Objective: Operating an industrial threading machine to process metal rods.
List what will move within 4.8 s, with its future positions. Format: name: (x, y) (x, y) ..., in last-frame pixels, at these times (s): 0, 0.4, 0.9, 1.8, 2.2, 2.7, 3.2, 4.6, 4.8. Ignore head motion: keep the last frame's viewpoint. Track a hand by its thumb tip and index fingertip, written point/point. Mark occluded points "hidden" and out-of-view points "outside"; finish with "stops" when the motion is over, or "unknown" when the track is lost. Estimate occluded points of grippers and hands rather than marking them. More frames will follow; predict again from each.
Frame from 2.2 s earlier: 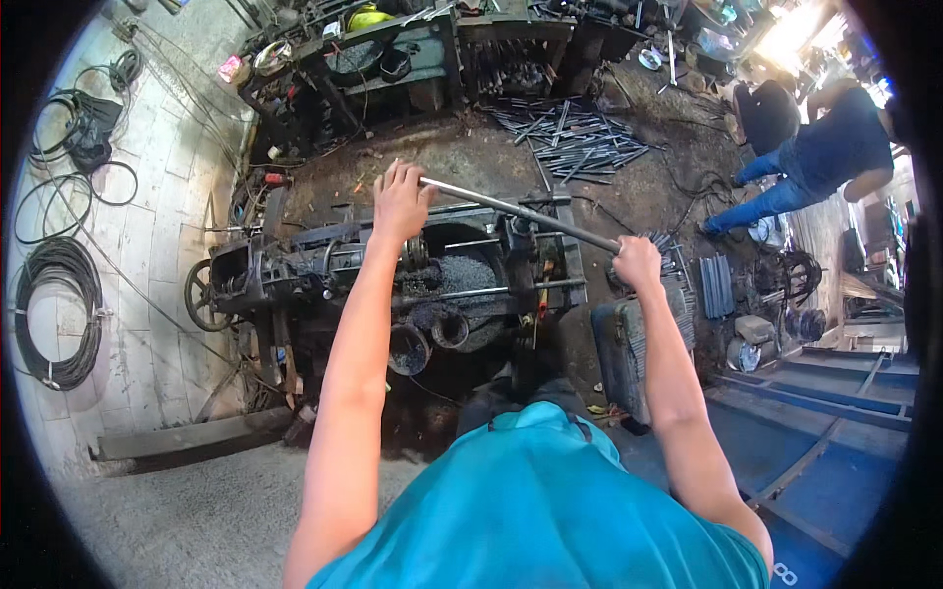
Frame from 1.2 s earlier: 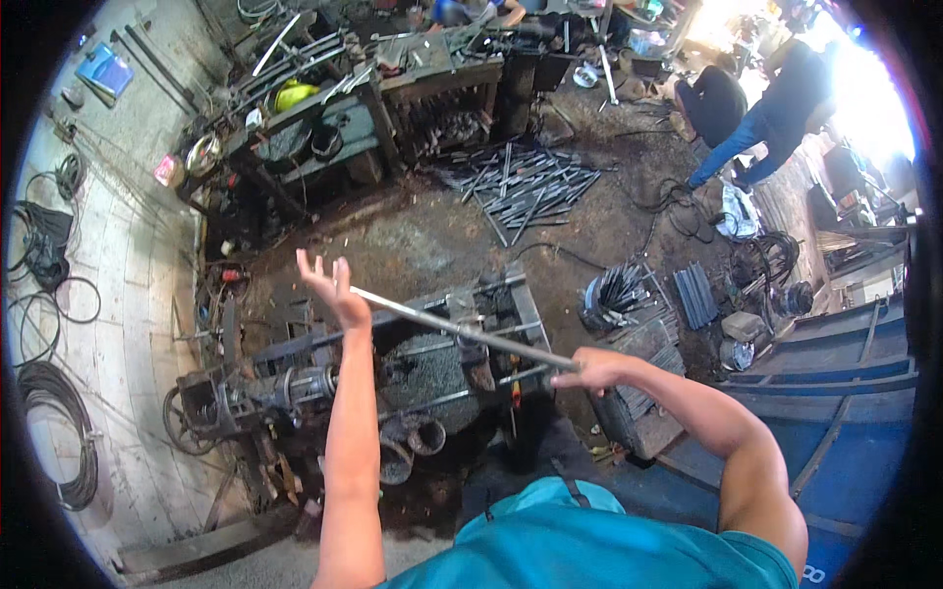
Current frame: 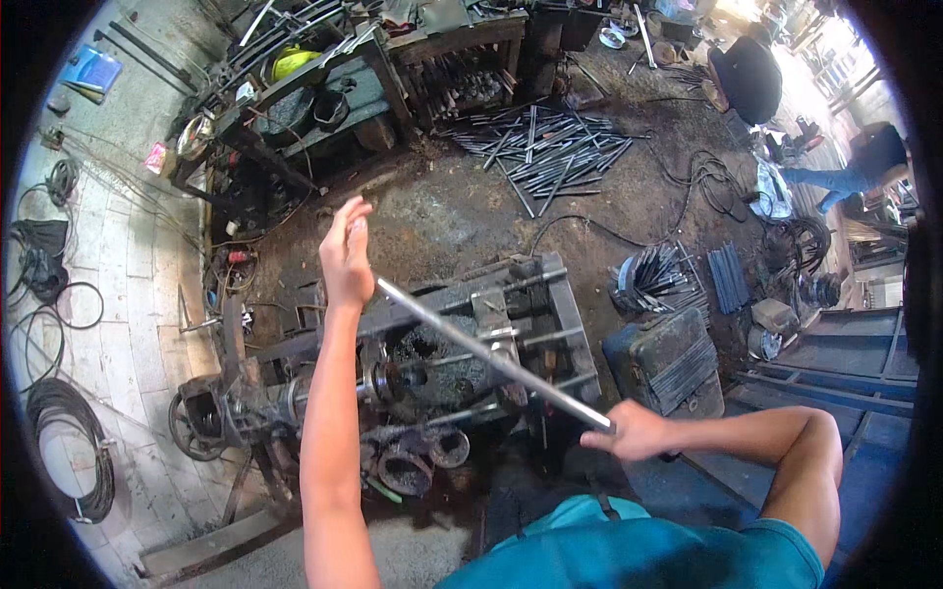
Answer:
long steel handle bar: (494, 358) (496, 324) (494, 318) (514, 330) stops
brush with red-tipped wooden handle: (548, 398) (548, 398) (548, 398) (545, 364) (554, 363) (577, 423) (574, 437) (532, 445) (523, 457)
left hand: (358, 219)/(359, 199) (318, 365)/(283, 332) (400, 504)/(389, 501) (434, 516)/(424, 514) (418, 495)/(415, 495) (419, 454)/(413, 457) (417, 453)/(411, 456) (444, 445)/(437, 447) (410, 477)/(405, 475)
right hand: (585, 439)/(611, 443) (612, 414)/(630, 392) (596, 395)/(612, 383) (542, 385)/(558, 377) (551, 385)/(568, 383) (591, 434)/(587, 443) (585, 450)/(580, 454) (555, 467)/(547, 455) (536, 471)/(531, 460)

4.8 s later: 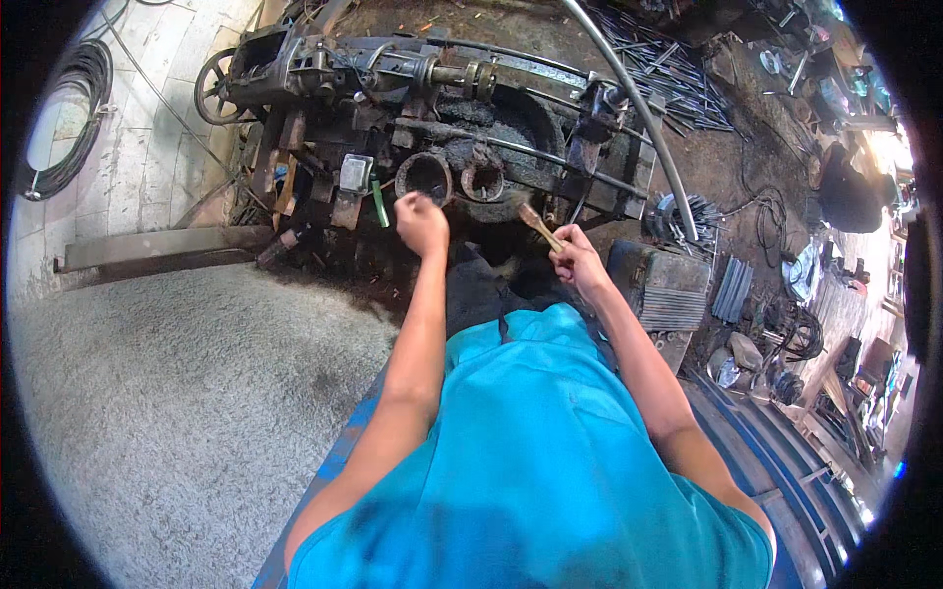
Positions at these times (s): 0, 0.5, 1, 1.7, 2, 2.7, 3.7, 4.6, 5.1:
brush with red-tipped wooden handle: (545, 233) (444, 190) (445, 194) (548, 119) (540, 110) (518, 112) (455, 197) (445, 212) (445, 212)
left hand: (422, 198)/(416, 196) (399, 196)/(409, 196) (405, 197)/(413, 196) (437, 150)/(430, 136) (417, 156)/(411, 143) (417, 158)/(413, 146) (395, 205)/(397, 203) (395, 210)/(386, 203) (407, 191)/(394, 174)
right hand: (554, 249)/(553, 237) (455, 207)/(458, 192) (459, 204)/(463, 194) (545, 136)/(555, 129) (541, 131)/(547, 124) (529, 123)/(531, 118) (473, 209)/(472, 202) (483, 207)/(499, 199) (488, 206)/(498, 198)

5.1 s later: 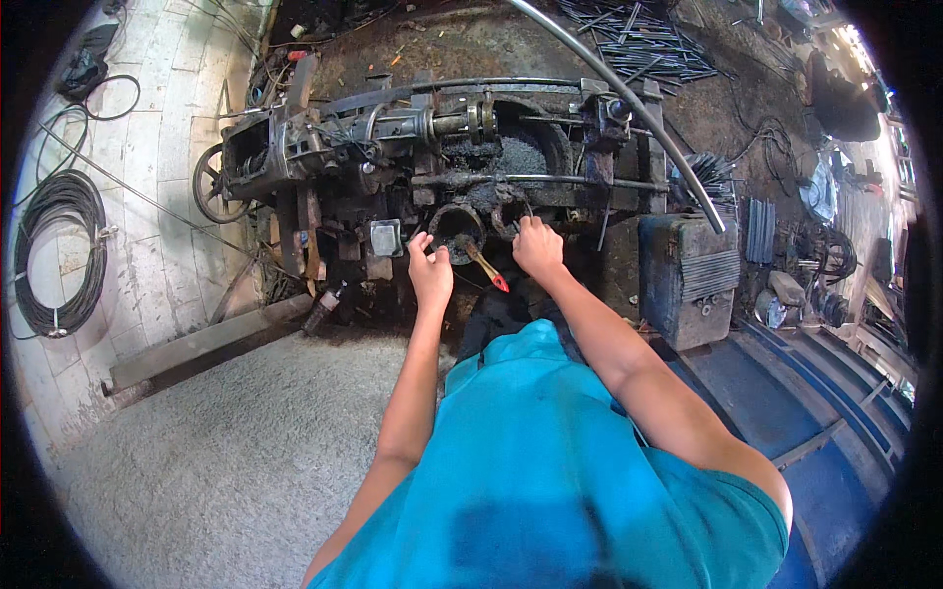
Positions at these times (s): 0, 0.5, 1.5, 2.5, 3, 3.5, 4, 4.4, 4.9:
long steel handle bar: (632, 102) (632, 102) (632, 102) (632, 102) (623, 93) (631, 92) (655, 97) stops
small thin metal tool: (529, 212) (544, 209) (559, 161) (522, 122) (519, 132) (528, 135) (549, 135) stops
sliding vise carriage: (606, 121) (606, 121) (606, 121) (606, 121) (616, 115) (628, 125) (647, 129) stops
left hand: (442, 248)/(424, 234) (519, 215)/(518, 190) (555, 163)/(548, 163) (513, 124)/(509, 128) (508, 136)/(505, 141) (530, 135)/(525, 137) (554, 133)/(550, 136) stops
right hand: (520, 237)/(527, 227) (556, 212)/(558, 202) (562, 159)/(565, 150) (617, 225)/(615, 219) (688, 194)/(703, 174) (704, 200)/(716, 205) (718, 204)/(730, 209) (718, 203)/(730, 208) (721, 207)/(728, 201)

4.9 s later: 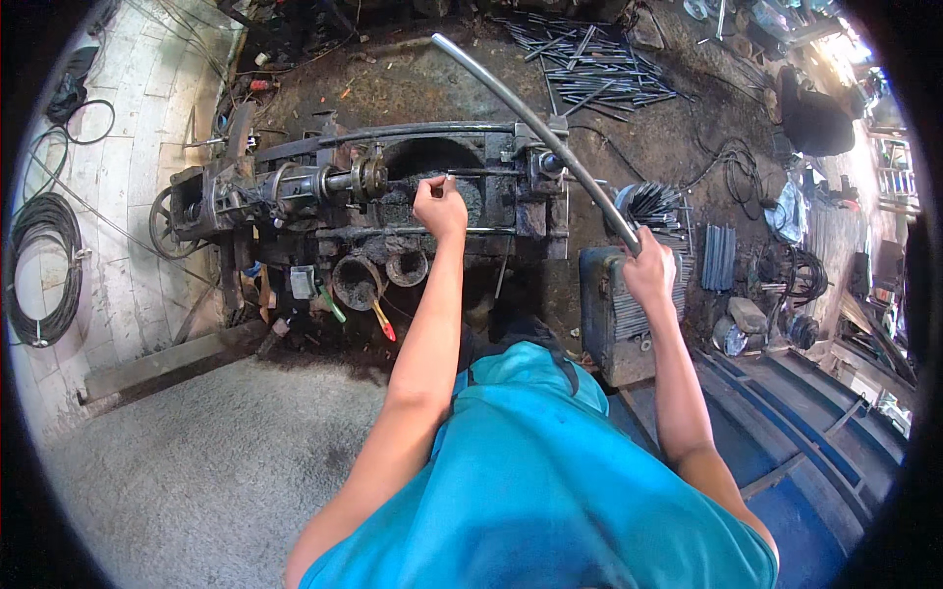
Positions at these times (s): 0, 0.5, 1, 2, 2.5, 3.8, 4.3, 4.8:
small thin metal tool: (443, 180) (445, 176) (445, 178) (445, 179) (443, 177) (464, 262) (440, 263) (416, 264)
left hand: (450, 178)/(446, 181) (451, 176)/(445, 180) (449, 175)/(444, 179) (449, 175)/(446, 179) (447, 172)/(441, 178) (451, 265)/(448, 266) (483, 239)/(477, 242) (415, 264)/(409, 264)
right hand: (629, 251)/(637, 244) (631, 252)/(639, 242) (631, 253)/(638, 241) (632, 255)/(638, 240) (632, 252)/(638, 239) (622, 254)/(644, 229) (616, 308)/(648, 286) (562, 295)/(580, 265)

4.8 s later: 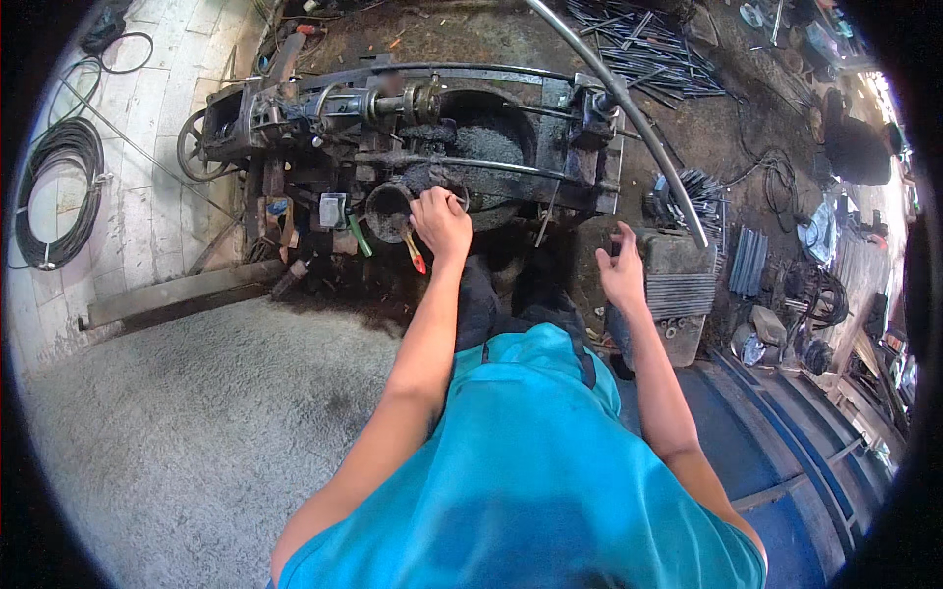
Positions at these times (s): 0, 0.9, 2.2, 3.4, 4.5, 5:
long slender metal file: (545, 221) (545, 221) (556, 208) (223, 168) (391, 153) (576, 265)
left hand: (455, 200)/(450, 198) (463, 275)/(464, 261) (360, 221)/(358, 210) (194, 200)/(192, 195) (362, 244)/(366, 247) (369, 248)/(374, 249)
right hand: (604, 252)/(625, 225) (496, 267)/(498, 260) (561, 260)/(553, 268) (256, 192)/(263, 170) (437, 214)/(445, 193) (581, 309)/(583, 310)

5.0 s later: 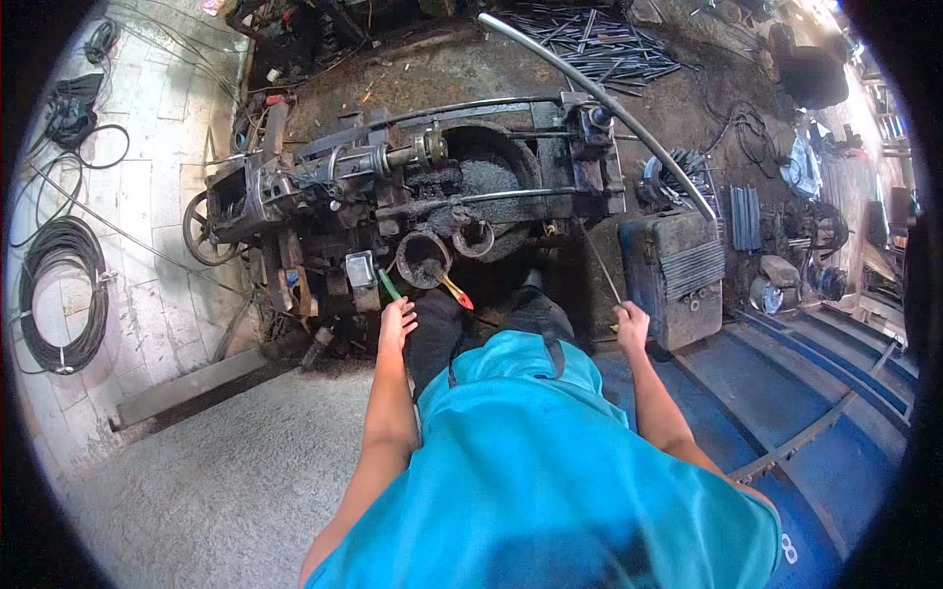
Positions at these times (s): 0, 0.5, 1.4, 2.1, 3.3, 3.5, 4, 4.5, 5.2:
long steel handle bar: (614, 106) (614, 106) (599, 98) (592, 108) (592, 108) (592, 108) (592, 108) (592, 108) (578, 110)
brush with red-tipped wooden handle: (452, 287) (452, 287) (452, 287) (452, 287) (462, 165) (464, 182) (459, 207) (441, 277) (441, 281)
long slender metal file: (603, 268) (593, 212) (598, 235) stops
sliding vise carriage: (589, 131) (589, 131) (586, 130) (574, 134) stops
left hand: (402, 298)/(406, 298) (379, 277)/(375, 284) (388, 276)/(374, 276) (389, 277)/(379, 277) (390, 280)/(376, 277) (389, 281)/(375, 278) (386, 280)/(376, 279) (384, 284)/(369, 281) (382, 276)/(372, 274)
right hand: (615, 307)/(616, 308) (590, 227)/(596, 227) (675, 196)/(672, 162) (464, 275)/(475, 275) (477, 182)/(479, 178) (483, 196)/(485, 192) (482, 216)/(475, 214) (458, 284)/(459, 269) (665, 197)/(662, 180)

